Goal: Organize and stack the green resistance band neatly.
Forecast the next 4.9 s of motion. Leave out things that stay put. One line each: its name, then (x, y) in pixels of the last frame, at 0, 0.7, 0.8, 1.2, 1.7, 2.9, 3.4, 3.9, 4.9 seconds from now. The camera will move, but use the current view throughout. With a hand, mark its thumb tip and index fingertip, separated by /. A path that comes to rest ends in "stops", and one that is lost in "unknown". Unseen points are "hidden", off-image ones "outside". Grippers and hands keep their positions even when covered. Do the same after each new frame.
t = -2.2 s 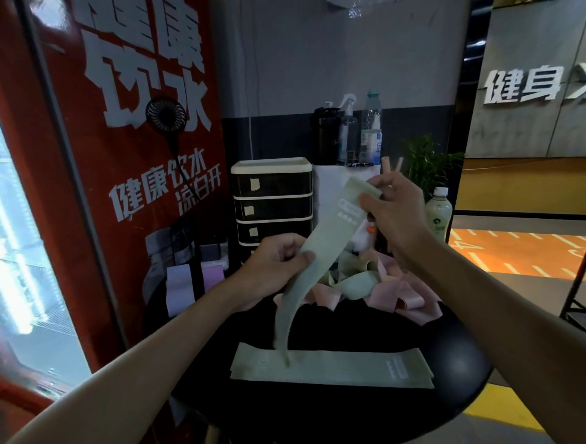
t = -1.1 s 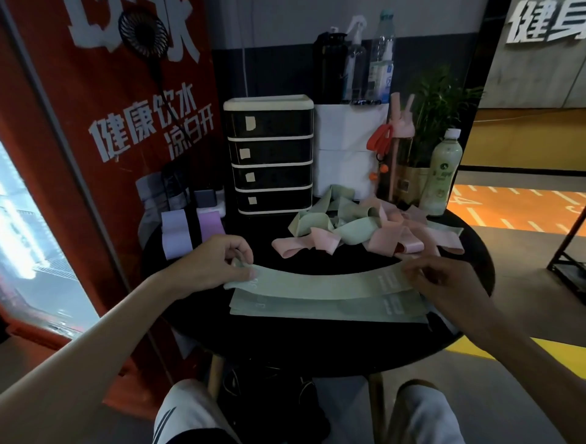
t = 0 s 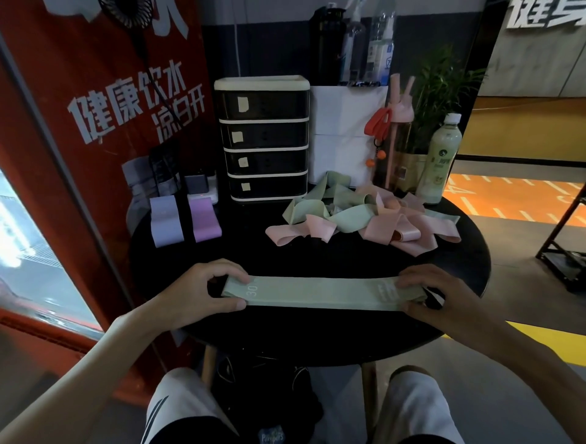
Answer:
green resistance band: (306, 210) (306, 210) (306, 210) (306, 210) (293, 210) (349, 163) (341, 159) (315, 169) (279, 212)
left hand: (248, 304)/(252, 280) (311, 294)/(314, 284) (309, 295)/(312, 286) (312, 294)/(312, 285) (311, 294)/(310, 282) (345, 131)/(350, 111) (338, 108)/(335, 98) (290, 108)/(300, 109) (256, 174)/(262, 176)
right hand: (402, 309)/(394, 281) (354, 295)/(347, 289) (352, 296)/(346, 291) (323, 251)/(324, 249) (297, 209)/(288, 205) (358, 92)/(355, 95) (360, 115)/(332, 101) (349, 181)/(343, 174) (321, 222)/(308, 216)

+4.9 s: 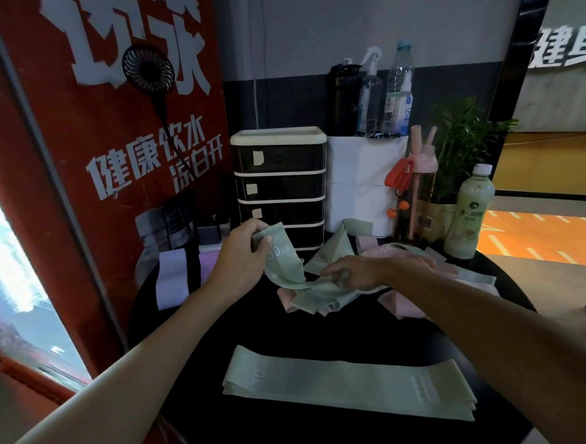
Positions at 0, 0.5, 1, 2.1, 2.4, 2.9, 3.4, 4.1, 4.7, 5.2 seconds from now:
green resistance band: (293, 275) (292, 283) (296, 271) (287, 286) (298, 243) (284, 247) (317, 240) (309, 259) (344, 356) (344, 381)
green resistance band: (325, 298) (326, 301) (362, 279) (330, 294) (367, 264) (351, 274) stops
left hand: (268, 235)/(274, 238) (266, 241)/(273, 244) (247, 224)/(253, 228) (254, 233)/(263, 234) (237, 208)/(246, 208) (264, 162)/(273, 159) (297, 133)/(304, 129) (222, 178)/(227, 180) (235, 323)/(240, 324) (246, 350)/(250, 348)
right hand: (340, 282)/(325, 274) (332, 295)/(319, 279) (369, 249)/(364, 244) (337, 285)/(339, 285) (361, 247)/(366, 254) (362, 241)/(357, 238) (314, 200)/(313, 215) (376, 307)/(378, 321) (441, 340)/(446, 337) (446, 360)/(446, 358)

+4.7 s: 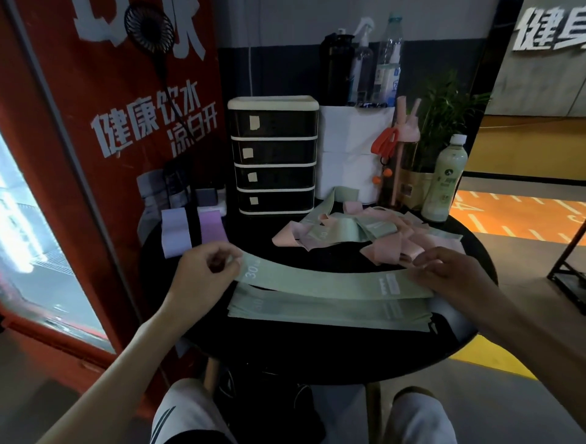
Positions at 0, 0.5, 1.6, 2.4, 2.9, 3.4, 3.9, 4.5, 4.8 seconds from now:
green resistance band: (330, 285) (330, 305) (333, 307) (333, 301) stops
green resistance band: (337, 231) (337, 231) (337, 231) (336, 229) (336, 233) (330, 238) (339, 226) (337, 198) (337, 201)
left hand: (238, 261)/(243, 259) (247, 284)/(251, 280) (294, 282)/(296, 276) (338, 298)/(332, 296) (337, 298)/(331, 294) (337, 297)/(331, 296) (335, 292)/(330, 289) (314, 181)/(305, 163) (313, 137)/(315, 141)
right hand: (408, 272)/(412, 269) (411, 289)/(412, 287) (406, 318)/(399, 312) (346, 222)/(347, 206) (348, 237)/(339, 226) (349, 242)/(348, 236) (340, 216)/(347, 223) (331, 176)/(336, 187) (331, 174)/(335, 184)

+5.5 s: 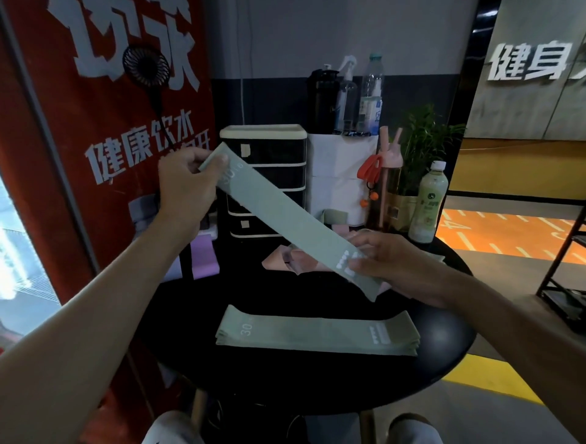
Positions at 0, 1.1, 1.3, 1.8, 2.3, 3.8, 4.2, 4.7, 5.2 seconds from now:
green resistance band: (293, 222) (313, 333) (314, 332) (316, 334) (323, 334) (323, 329) stops
green resistance band: (354, 255) (354, 255) (354, 255) (354, 255) (354, 255) (349, 253) (349, 255) (347, 247) (351, 218)
left hand: (222, 153)/(225, 160) (233, 313)/(223, 319) (235, 314)/(224, 319) (288, 333)/(285, 314) (303, 343)/(311, 316) (343, 323)/(343, 314) (344, 324)/(342, 314) (345, 322)/(341, 314) (337, 222)/(328, 207)
right hand: (347, 263)/(341, 254) (392, 317)/(394, 312) (393, 316)/(393, 310) (381, 352)/(372, 320) (385, 352)/(380, 334) (365, 259)/(364, 248) (369, 257)/(365, 252) (359, 249)/(371, 250) (342, 185)/(348, 163)

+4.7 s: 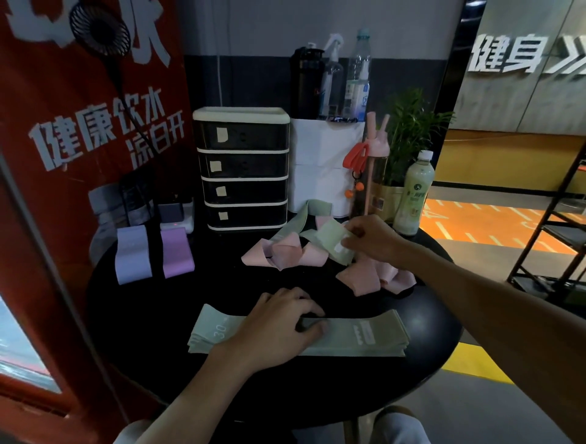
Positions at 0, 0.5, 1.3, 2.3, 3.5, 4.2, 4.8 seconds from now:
green resistance band: (333, 241) (337, 212) (322, 208) (328, 252) (301, 334) (320, 337) (320, 337)
left hand: (330, 322)/(326, 312) (322, 214)/(313, 198) (321, 183)/(325, 185) (269, 270)/(273, 259) (215, 307)/(217, 305) (321, 346)/(322, 318) (320, 312)/(316, 303)
right hand: (345, 243)/(357, 243) (329, 174)/(334, 149) (328, 125)/(327, 120) (415, 191)/(410, 187) (392, 315)/(385, 316) (374, 344)/(370, 329) (375, 341)/(371, 323)

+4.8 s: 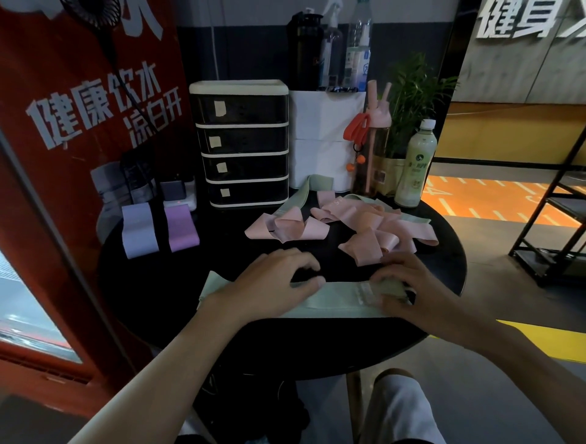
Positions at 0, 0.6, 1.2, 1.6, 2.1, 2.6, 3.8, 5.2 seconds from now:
green resistance band: (322, 300) (304, 296) (304, 296) (304, 296) (304, 296) (304, 296) (304, 296) hidden
green resistance band: (305, 189) (305, 189) (295, 196) (290, 185) (325, 167) (341, 178) (319, 237) (304, 295)
left hand: (322, 277)/(318, 270) (304, 268)/(293, 255) (301, 266)/(293, 254) (300, 267)/(291, 256) (292, 253)/(291, 259) (316, 159)/(317, 147) (262, 206)/(251, 214) (236, 282)/(231, 268)
right hand: (375, 304)/(372, 287) (299, 209)/(298, 200) (295, 198)/(300, 189) (305, 179)/(306, 187) (326, 143)/(327, 132) (352, 163)/(351, 150) (395, 255)/(387, 255) (384, 269)/(385, 273)

